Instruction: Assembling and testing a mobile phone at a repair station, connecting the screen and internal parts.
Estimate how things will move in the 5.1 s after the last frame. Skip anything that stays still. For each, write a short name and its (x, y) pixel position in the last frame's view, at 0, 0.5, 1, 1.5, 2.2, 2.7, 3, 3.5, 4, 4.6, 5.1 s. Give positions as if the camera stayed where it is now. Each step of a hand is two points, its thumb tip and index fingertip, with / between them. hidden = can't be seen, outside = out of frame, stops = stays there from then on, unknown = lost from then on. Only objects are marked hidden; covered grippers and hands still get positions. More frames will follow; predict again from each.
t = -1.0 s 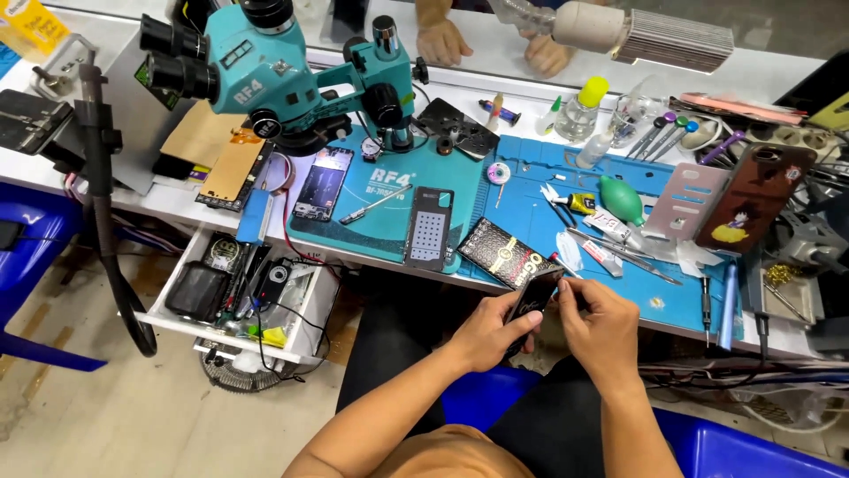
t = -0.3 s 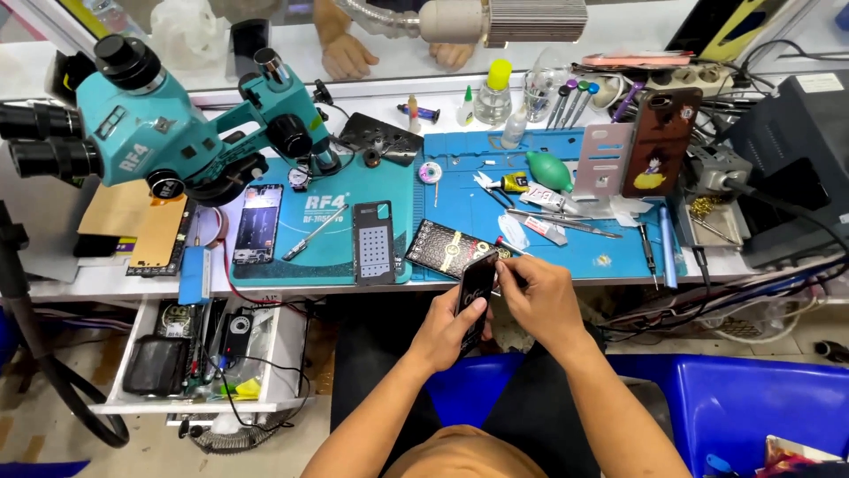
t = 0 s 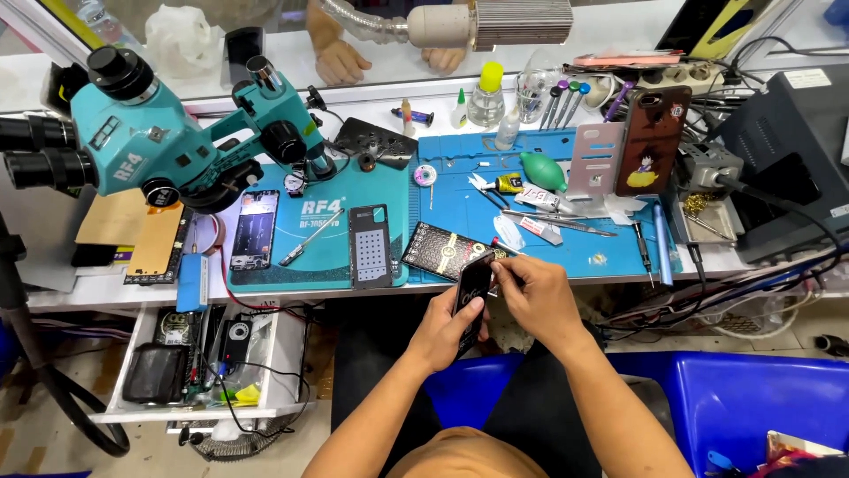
black smartphone with open back: (472, 297) (475, 294) (478, 290) (484, 286) (459, 323) (450, 302) (435, 300) (426, 302) (420, 300) (422, 301) (442, 275)
small black SIM tray: hidden hidden hidden hidden (575, 257) (572, 253) (567, 237) (510, 219) (456, 201) stops
left hand: (483, 299)/(486, 324) (486, 299)/(488, 320) (492, 294)/(494, 310) (497, 302)/(494, 291) (444, 296)/(504, 311) (435, 284)/(486, 282) (419, 283)/(469, 277) (410, 286)/(462, 277) (401, 284)/(455, 275) (386, 282)/(460, 274) (443, 276)/(432, 261)
right hand: (497, 263)/(493, 276) (498, 259)/(494, 275) (499, 258)/(493, 267) (500, 265)/(496, 263) (582, 258)/(578, 259) (588, 251)/(582, 251) (578, 237)/(575, 238) (475, 208)/(475, 204) (471, 245)/(469, 237) (456, 285)/(459, 256) (463, 320)/(469, 292)

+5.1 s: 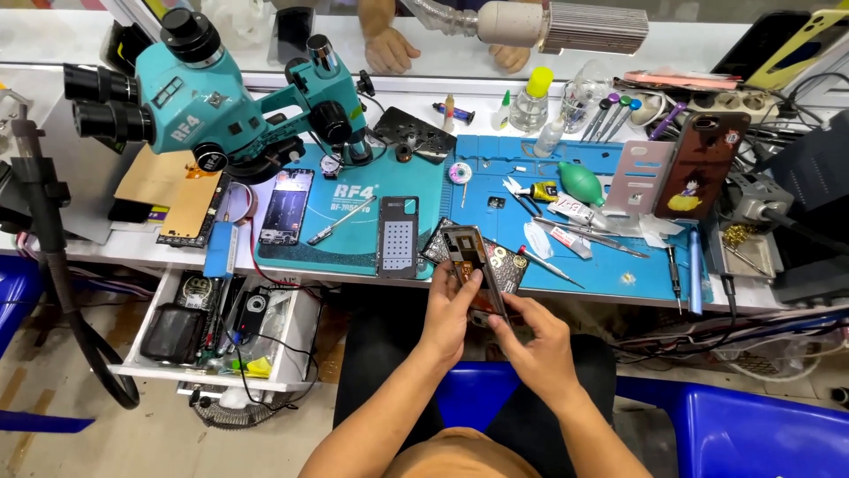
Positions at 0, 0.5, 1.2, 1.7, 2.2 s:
black smartphone with open back: (475, 274) (480, 271) (447, 277) (436, 279) (440, 284)
black and gold patterned package: (479, 258) (479, 258) (480, 254) (501, 248) (501, 248)
red-capped screwdriver: (549, 267) (549, 267) (526, 253) (539, 301) (519, 332)
left hand: (476, 275)/(466, 259) (471, 275)/(463, 258) (438, 282)/(425, 272) (401, 256)/(476, 243) (410, 271)/(487, 246)
right hand: (492, 322)/(500, 294) (518, 290)/(515, 278) (501, 294)/(504, 250) (513, 294)/(512, 276) (489, 324)/(489, 273)

